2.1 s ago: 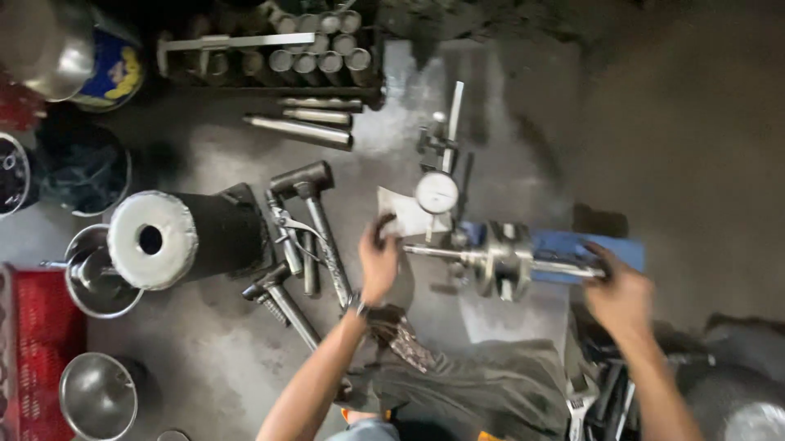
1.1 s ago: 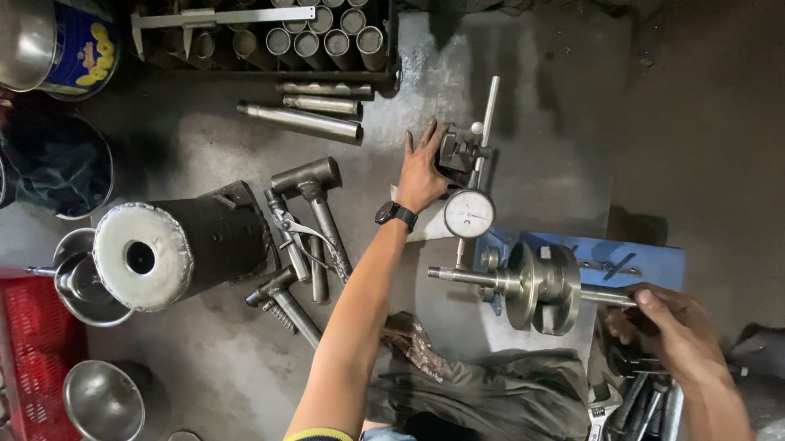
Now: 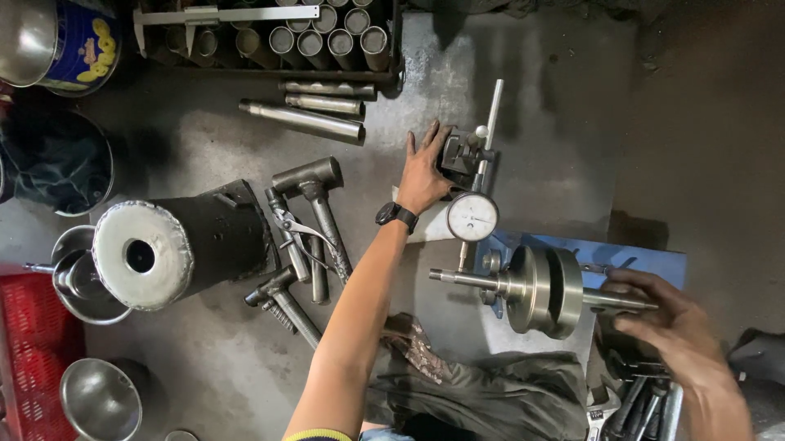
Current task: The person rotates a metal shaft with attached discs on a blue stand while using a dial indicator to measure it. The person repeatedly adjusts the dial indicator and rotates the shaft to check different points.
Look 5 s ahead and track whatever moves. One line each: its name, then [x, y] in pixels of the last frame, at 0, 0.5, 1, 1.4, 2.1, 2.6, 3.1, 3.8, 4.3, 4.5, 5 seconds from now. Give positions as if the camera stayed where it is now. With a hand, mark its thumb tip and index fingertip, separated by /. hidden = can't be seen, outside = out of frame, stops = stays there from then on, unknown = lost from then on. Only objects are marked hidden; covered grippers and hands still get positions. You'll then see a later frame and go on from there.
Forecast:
steel crankshaft with two discs: [543, 292] [544, 292] [543, 289] [544, 290] [543, 291] [543, 292] [538, 278] stops
left hand: [460, 179]/[450, 126] [459, 179]/[450, 127] [460, 178]/[449, 127] [461, 179]/[450, 125] [454, 180]/[450, 126] [457, 182]/[449, 126] [470, 300]/[458, 270] [504, 300]/[489, 257] [503, 301]/[488, 264] stops
right hand: [617, 320]/[622, 285] [628, 300]/[626, 301] [620, 312]/[622, 288] [623, 308]/[628, 297] [627, 304]/[630, 305] [616, 321]/[623, 296] [618, 295]/[617, 284] [623, 282]/[620, 280] [628, 292]/[625, 273] [637, 278]/[635, 286] [625, 302]/[625, 276]

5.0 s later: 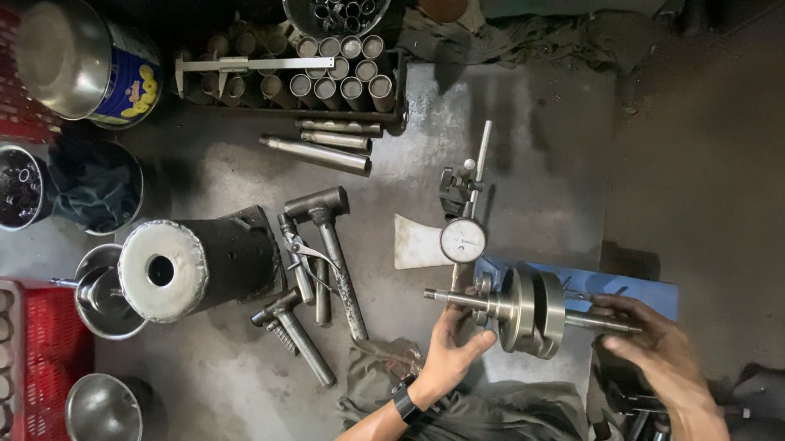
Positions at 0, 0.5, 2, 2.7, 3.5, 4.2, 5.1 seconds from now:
steel crankshaft with two discs: [531, 312] [532, 310] [524, 307] [547, 438] outside outside [512, 333]
left hand: [491, 336]/[480, 296] [491, 333]/[479, 298] [461, 305]/[466, 293] [502, 375]/[539, 394] [536, 347]/[535, 311] outside/[624, 397] [443, 327]/[446, 327]
right hand: [609, 338]/[609, 314] [609, 325]/[611, 325] [595, 325]/[598, 318] [600, 422]/[543, 357] outside outside [565, 360]/[570, 333]

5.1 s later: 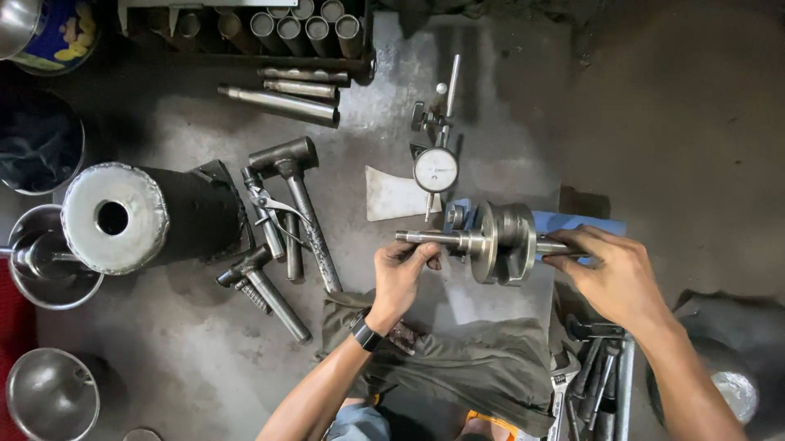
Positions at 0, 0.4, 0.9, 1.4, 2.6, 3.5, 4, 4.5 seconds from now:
steel crankshaft with two discs: [503, 244] [503, 240] [503, 246] [506, 248] [504, 250] [509, 249] stops
left hand: [434, 247]/[437, 248] [436, 243]/[440, 241] [456, 260]/[444, 221] [470, 261]/[461, 228] [471, 258]/[456, 225] [433, 154]/[427, 103] stops
right hand: [554, 261]/[558, 235] [551, 255]/[555, 231] [583, 248]/[574, 258] [577, 261]/[575, 249] [575, 258]/[575, 258] [576, 265]/[576, 251] [592, 253]/[589, 266] [579, 268]/[579, 250]

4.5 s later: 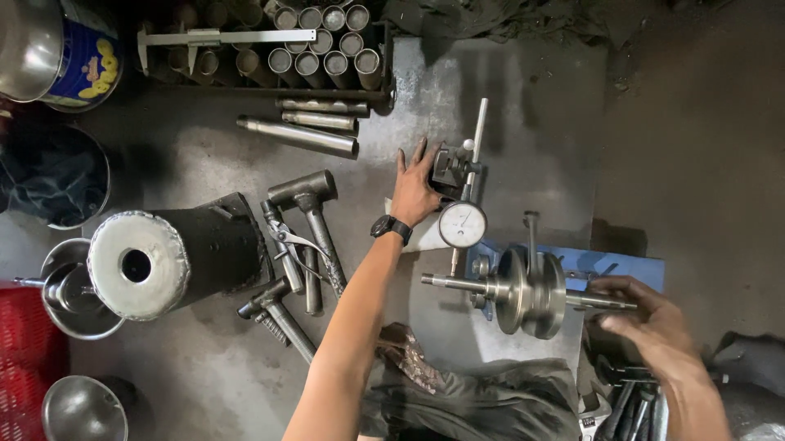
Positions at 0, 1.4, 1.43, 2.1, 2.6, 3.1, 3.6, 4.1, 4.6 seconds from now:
steel crankshaft with two discs: [530, 292] [528, 289] [528, 289] [526, 290] [524, 289] [524, 290] [515, 289] [551, 349] outside
left hand: [452, 190]/[441, 141] [446, 186]/[439, 139] [445, 186]/[439, 139] [447, 188]/[438, 141] [439, 187]/[437, 141] [446, 189]/[438, 139] [436, 280]/[429, 257] [473, 331]/[477, 322] [500, 415]/[546, 426]
right hand: [602, 315]/[602, 292] [600, 312]/[603, 292] [601, 313]/[602, 292] [601, 312]/[601, 295] [598, 304]/[601, 301] [610, 295]/[616, 298] [592, 302]/[589, 293] [634, 384]/[641, 348] [595, 381]/[544, 346]

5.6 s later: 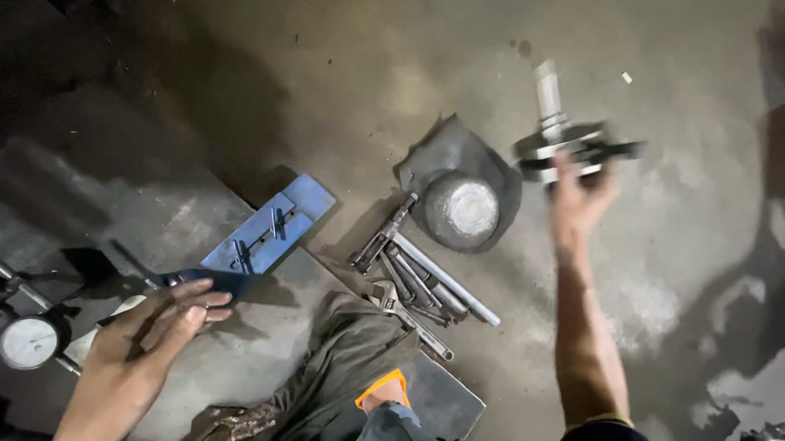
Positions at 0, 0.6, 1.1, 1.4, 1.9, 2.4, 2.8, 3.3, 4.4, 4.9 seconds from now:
steel crankshaft with two discs: [567, 153] [458, 216] [190, 331] [198, 317] [211, 305] [253, 283] [259, 283] [263, 282] [253, 286] [263, 283]
left hand: [197, 310]/[204, 289] [276, 315]/[286, 289] [116, 392]/[106, 373] [160, 365]/[161, 353] [180, 347]/[184, 340] [196, 346]/[176, 323] [201, 343]/[192, 319] [182, 349]/[181, 320] [187, 349]/[185, 320] [191, 347]/[186, 320]
right hand: [554, 155]/[584, 135] [447, 234]/[471, 172] [269, 305]/[258, 269] [237, 295]/[223, 269] [244, 284]/[236, 260] [282, 238]/[303, 244] [296, 250]/[302, 245] [298, 244]/[305, 241] [289, 259]/[297, 245] [301, 252]/[306, 240]

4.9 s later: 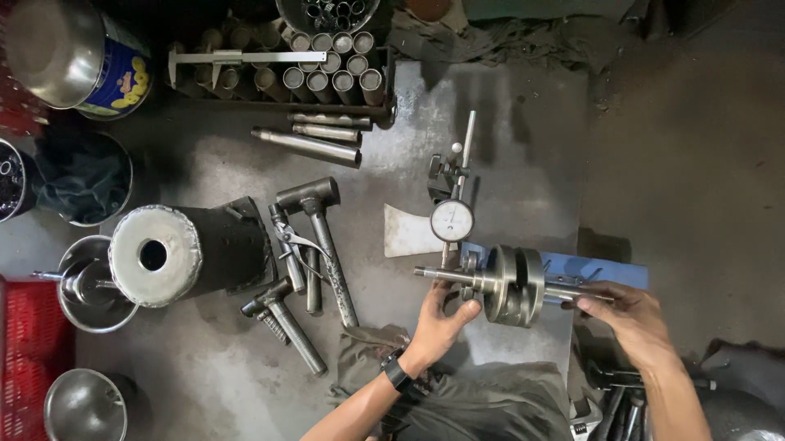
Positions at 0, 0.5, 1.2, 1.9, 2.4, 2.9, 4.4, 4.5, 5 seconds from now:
steel crankshaft with two discs: [513, 287] [513, 286] [512, 286] [514, 287] [513, 288] [511, 287] [512, 286] [511, 284] [586, 383]
left hand: [476, 305]/[462, 269] [476, 306]/[465, 273] [476, 307]/[461, 271] [476, 306]/[464, 273] [475, 307]/[464, 275] [475, 308]/[463, 273] [464, 302]/[453, 278] [453, 291]/[450, 280] [520, 393]/[525, 361]
right hand: [581, 304]/[582, 293] [589, 289]/[581, 299] [578, 305]/[577, 286] [582, 300]/[579, 293] [579, 309]/[582, 293] [591, 290]/[580, 307] [577, 307]/[583, 268] [570, 287]/[575, 243] [659, 389]/[624, 319]

